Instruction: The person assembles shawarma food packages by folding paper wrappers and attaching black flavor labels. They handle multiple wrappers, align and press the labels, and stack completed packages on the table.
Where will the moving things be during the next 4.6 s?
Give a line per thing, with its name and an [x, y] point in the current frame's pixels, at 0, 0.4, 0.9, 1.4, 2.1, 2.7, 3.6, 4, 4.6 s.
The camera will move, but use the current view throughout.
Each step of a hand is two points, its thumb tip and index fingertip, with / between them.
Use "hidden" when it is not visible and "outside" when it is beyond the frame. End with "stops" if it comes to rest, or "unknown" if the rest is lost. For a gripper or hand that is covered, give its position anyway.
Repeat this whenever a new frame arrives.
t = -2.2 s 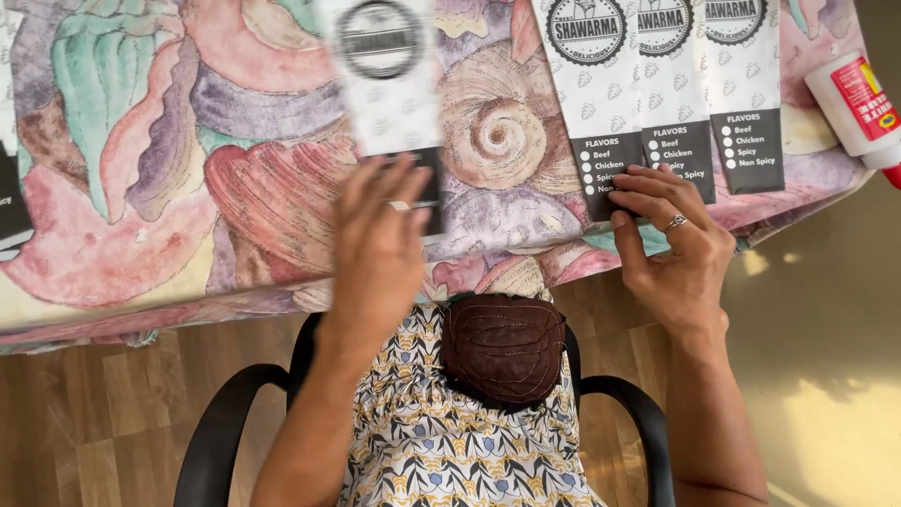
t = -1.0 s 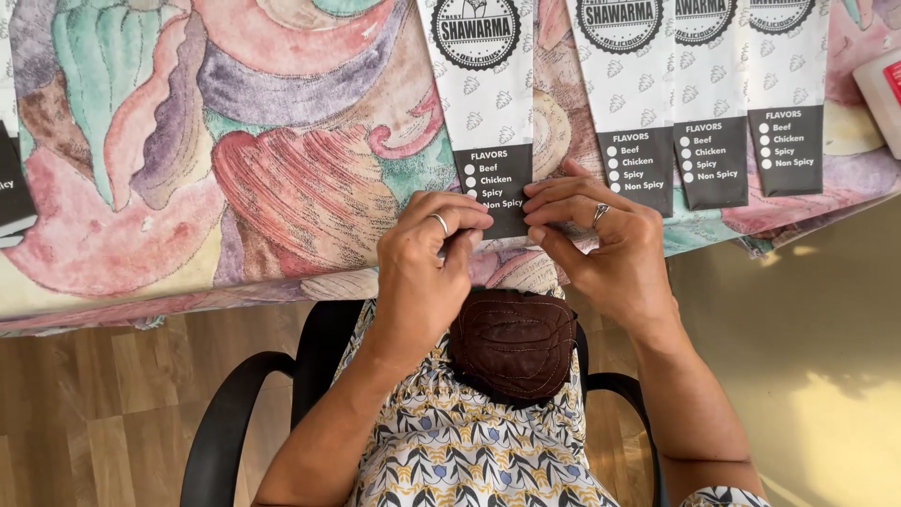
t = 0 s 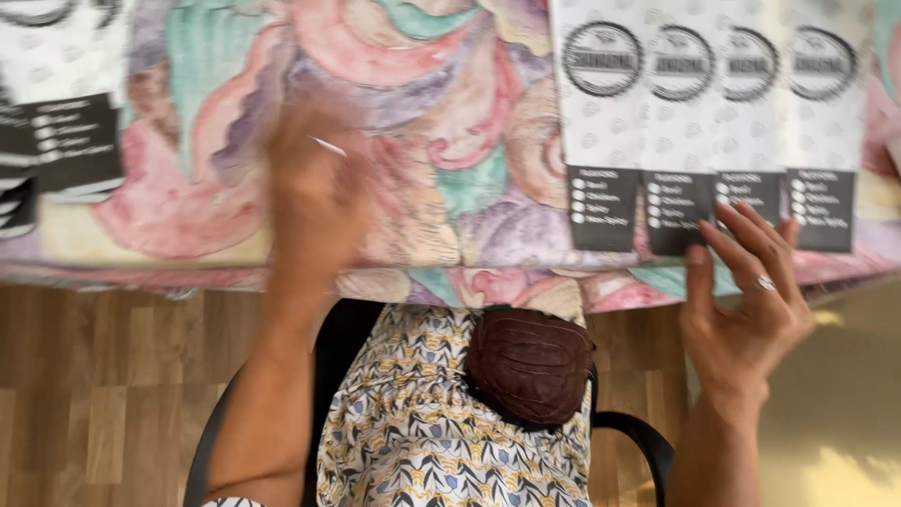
white shawarma wrapper with black label: hidden [208, 62] [484, 145] [524, 131] [533, 117] [535, 124] [546, 124] stops
white shawarma wrapper with black label: hidden [196, 78] [442, 140] [476, 124] [431, 116] [425, 116] [425, 116] [426, 118] [480, 123]
white shawarma wrapper with black label: hidden [171, 59] [373, 101] [322, 111] stops
left hand: [354, 149]/[351, 104] [231, 151]/[195, 94] [429, 208]/[402, 136] [468, 215]/[451, 161] [433, 218]/[430, 160] [525, 264]/[527, 248] [528, 254]/[549, 223] [475, 248]/[487, 218] [499, 255]/[489, 223]
right hand: [701, 242]/[701, 234] [647, 238]/[651, 229] [460, 260]/[456, 222] [507, 231]/[493, 198] [531, 241]/[530, 225] [547, 261]/[548, 260] [609, 249]/[607, 238] [605, 247]/[604, 240] [542, 255]/[539, 243]

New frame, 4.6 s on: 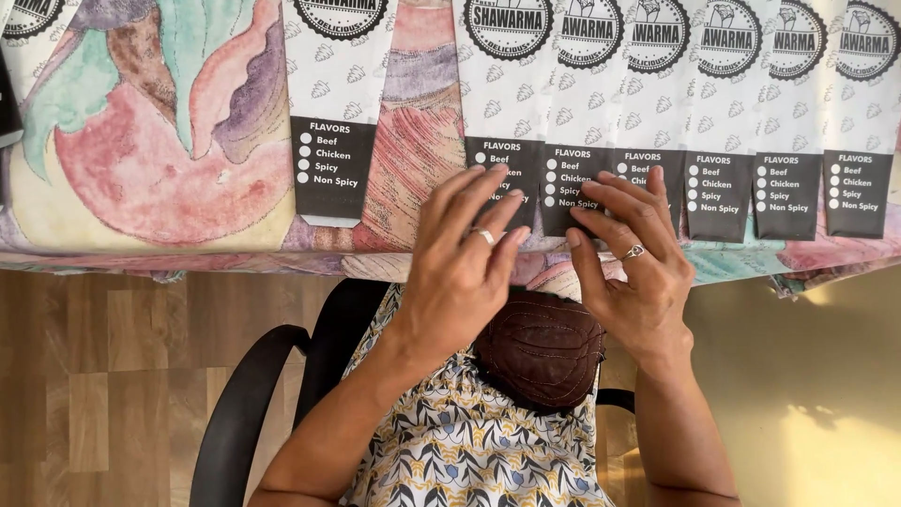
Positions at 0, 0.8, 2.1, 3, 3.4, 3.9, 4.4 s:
white shawarma wrapper with black label: [336, 73] [336, 73] [438, 87] [456, 92] [456, 90] [446, 81] [446, 81]
white shawarma wrapper with black label: hidden hidden hidden hidden hidden outside [361, 60]
left hand: [523, 229]/[514, 194] [499, 229]/[489, 223] [435, 244]/[425, 214] [403, 225]/[411, 216] [397, 224]/[377, 207] [58, 137]/[15, 89] [366, 207]/[368, 165]
right hand: [573, 229]/[570, 216] [519, 229]/[524, 232] [502, 234]/[487, 218] [460, 224]/[453, 233] [428, 232]/[424, 226] [426, 226]/[421, 218] [430, 225]/[417, 212]

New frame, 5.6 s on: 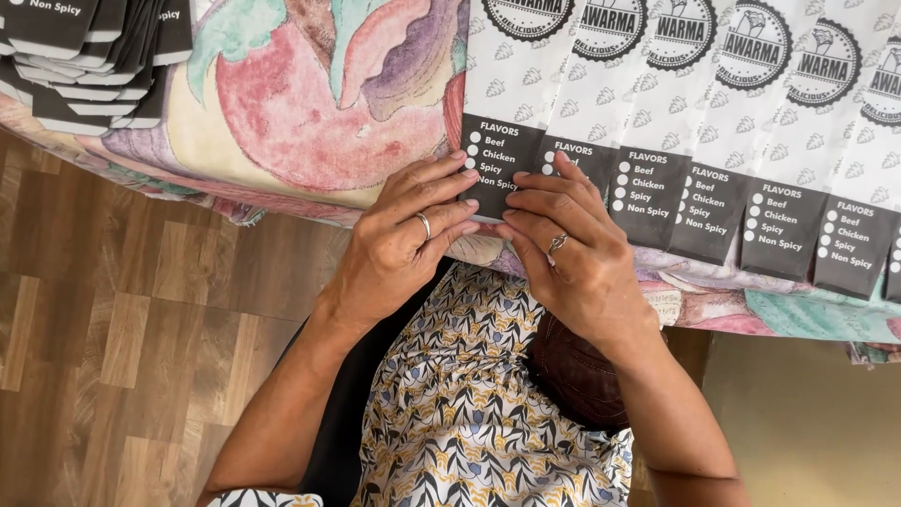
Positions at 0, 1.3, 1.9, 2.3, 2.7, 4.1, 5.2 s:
white shawarma wrapper with black label: hidden [402, 34] [441, 54] [429, 58] [430, 61] [437, 56] [437, 56]
left hand: [477, 220]/[477, 208] [364, 134]/[353, 65] [455, 156]/[416, 115] [405, 216]/[400, 195] [399, 190]/[393, 191] [356, 170]/[328, 129] [295, 170]/[305, 158]
right hand: [493, 231]/[502, 220] [520, 222]/[492, 202] [519, 225]/[491, 203] [421, 226]/[432, 202] [419, 203]/[427, 205] [423, 196]/[397, 178] [356, 183]/[342, 179]

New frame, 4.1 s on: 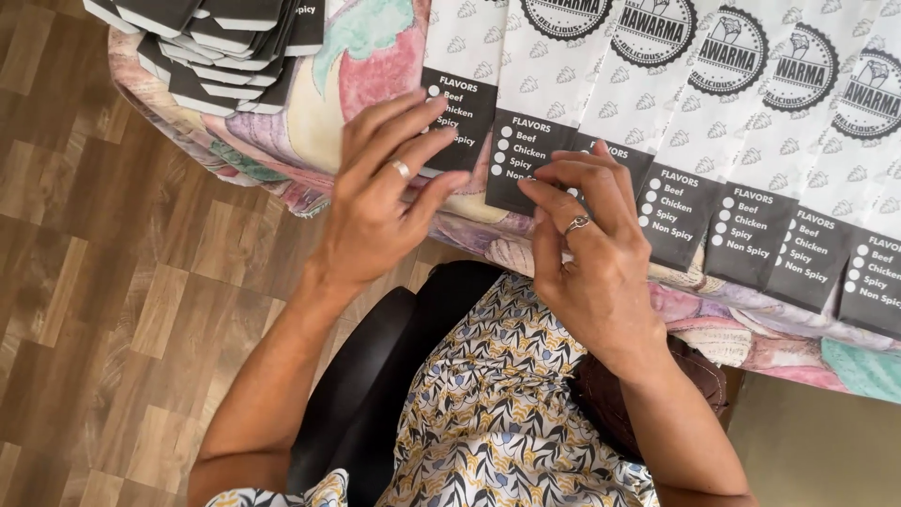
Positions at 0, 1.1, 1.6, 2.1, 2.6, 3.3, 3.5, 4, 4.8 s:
white shawarma wrapper with black label: hidden hidden hidden [377, 30] [380, 33] [374, 41] [377, 45] [446, 33] hidden
left hand: [465, 172]/[451, 130] [407, 165]/[424, 156] [251, 20]/outside [351, 127]/[386, 68] [386, 114]/[377, 87] [347, 147]/[350, 140] [349, 148]/[352, 120] [377, 158]/[405, 124] outside
right hand: [537, 204]/[519, 185] [466, 184]/[456, 180] [470, 184]/[460, 180] [462, 176]/[444, 164] [456, 175]/[437, 162] [372, 159]/[378, 162] [389, 162]/[381, 151] [386, 192]/[411, 146] outside

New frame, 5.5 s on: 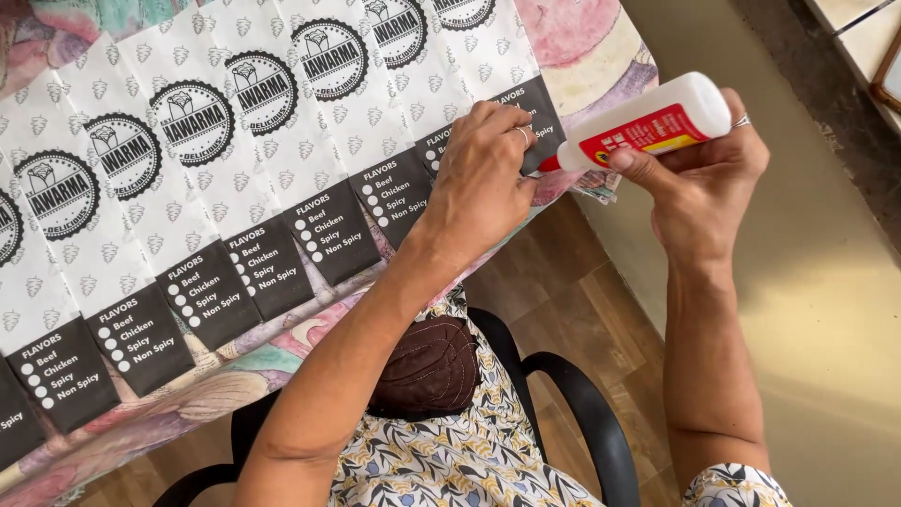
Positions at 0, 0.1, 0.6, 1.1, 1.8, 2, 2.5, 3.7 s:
white glue bottle with red label and nozzle: [648, 127] [669, 115] [680, 118] [694, 120] [679, 123] [634, 139] [689, 128] [602, 164]
left hand: [533, 183]/[530, 136] [531, 185]/[530, 137] [535, 189]/[531, 140] [552, 171]/[532, 139] [520, 146]/[527, 144] [522, 144]/[527, 141] [499, 144]/[483, 135] [492, 216]/[469, 184]
right hand: [608, 156]/[666, 117] [627, 139]/[689, 104] [645, 134]/[702, 119] [663, 136]/[723, 122] [649, 136]/[702, 125] [604, 158]/[656, 123] [663, 148]/[701, 123] [573, 179]/[623, 160]

